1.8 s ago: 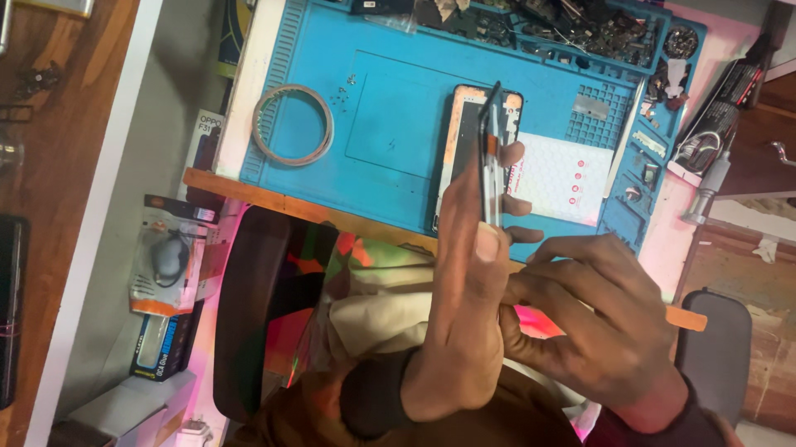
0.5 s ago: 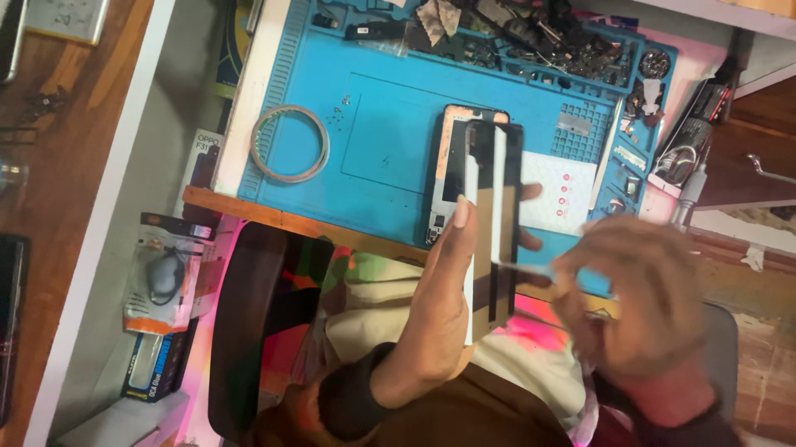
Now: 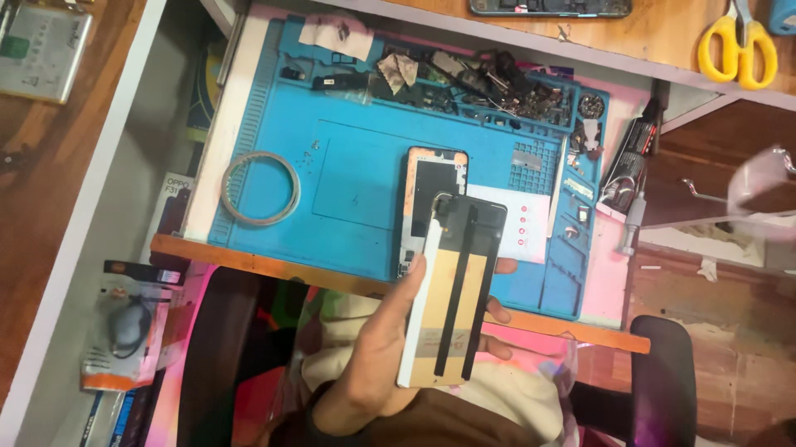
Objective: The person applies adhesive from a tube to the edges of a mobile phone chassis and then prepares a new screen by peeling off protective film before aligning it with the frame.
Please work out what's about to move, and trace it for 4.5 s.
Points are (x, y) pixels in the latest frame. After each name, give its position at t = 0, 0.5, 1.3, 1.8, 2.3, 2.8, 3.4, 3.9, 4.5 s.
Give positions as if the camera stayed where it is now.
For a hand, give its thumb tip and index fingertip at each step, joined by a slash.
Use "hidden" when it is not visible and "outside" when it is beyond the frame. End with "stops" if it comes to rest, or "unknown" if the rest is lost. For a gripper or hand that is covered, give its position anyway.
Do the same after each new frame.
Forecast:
phone screen panel with gold and black back: (453, 292) (474, 281) (454, 244) (444, 237) (442, 237) (437, 239) (436, 237) (435, 239) (422, 233)
white adhesive backing strip: (419, 302) (441, 291) (445, 261) (441, 257) (440, 258) (435, 259) (434, 260) (431, 262) hidden
left hand: (411, 256)/(493, 254) (420, 238)/(512, 224) (421, 218)/(474, 199) (420, 225)/(453, 188) (417, 229)/(460, 200) (411, 232)/(448, 191) (410, 229)/(450, 195) (406, 230)/(435, 191) (401, 235)/(425, 188)
right hand: (736, 239)/(743, 236) (692, 236)/(697, 237) (471, 345)/(476, 324) (471, 347)/(478, 331) (465, 339)/(477, 325) (468, 347)/(466, 325) (464, 346)/(468, 328) (458, 338)/(463, 322) (453, 345)/(464, 328)

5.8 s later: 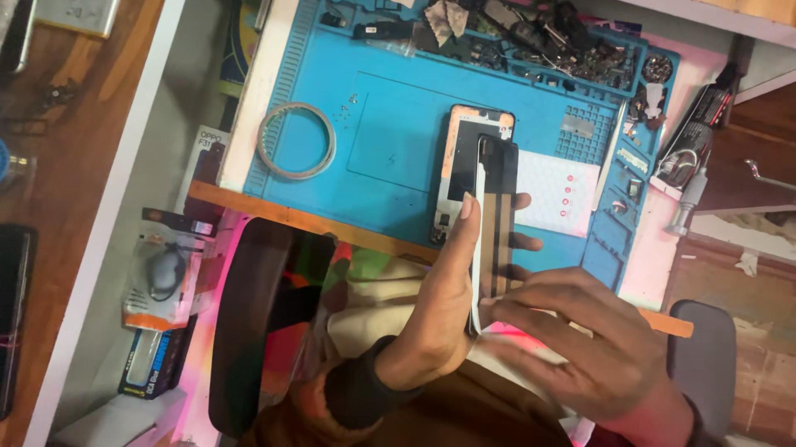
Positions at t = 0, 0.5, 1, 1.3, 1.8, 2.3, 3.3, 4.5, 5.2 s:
phone screen panel with gold and black back: (495, 233) (519, 269) (490, 293) (503, 312) (606, 335) (569, 361) (746, 217) (782, 280) (708, 244)
phone chassis with black frame: (465, 174) (465, 174) (465, 174) (465, 174) (465, 174) (465, 174) (498, 196) (554, 206) (529, 213)
left hand: (461, 205)/(522, 208) (495, 230)/(562, 258) (452, 232)/(546, 273) (500, 277)/(543, 261) (577, 427)/(607, 203) (496, 419)/(626, 239) (510, 197)/(488, 112) (503, 235)/(503, 104) (523, 285)/(537, 157)

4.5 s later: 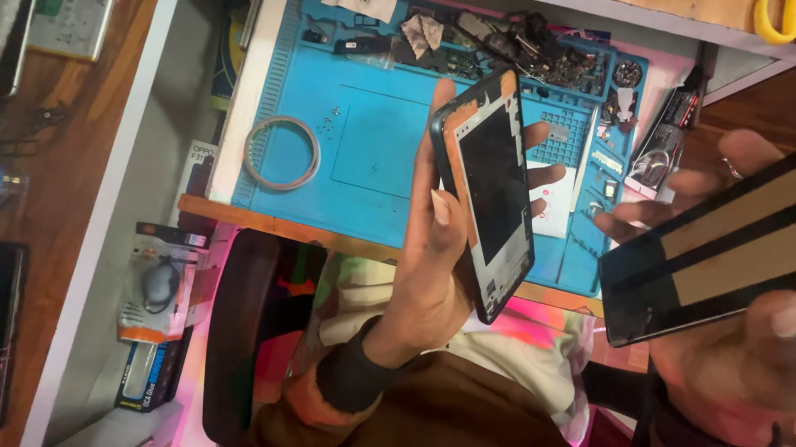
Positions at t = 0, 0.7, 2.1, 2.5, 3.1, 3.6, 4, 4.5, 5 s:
phone screen panel with gold and black back: (715, 255) (640, 223) (575, 213) (541, 211) (529, 210) (515, 207) (510, 208) (505, 208) (502, 207)
phone chassis with black frame: (488, 192) (468, 200) (490, 201) (494, 203) (493, 204) (485, 199) stops
left hand: (436, 220)/(448, 102) (456, 265)/(485, 150) (480, 267)/(507, 157) (491, 247)/(504, 172) (494, 226)/(497, 164) (489, 222)/(498, 164) (483, 220)/(493, 163) (488, 223)/(496, 167) (487, 219)/(484, 159)
right hand: (768, 301)/(735, 171) (542, 266)/(667, 167) (506, 296)/(590, 151) (504, 282)/(559, 140) (505, 271)/(540, 141) (502, 270)/(518, 146) (499, 264)/(505, 149) (497, 266)/(502, 143) (495, 269)/(498, 147)

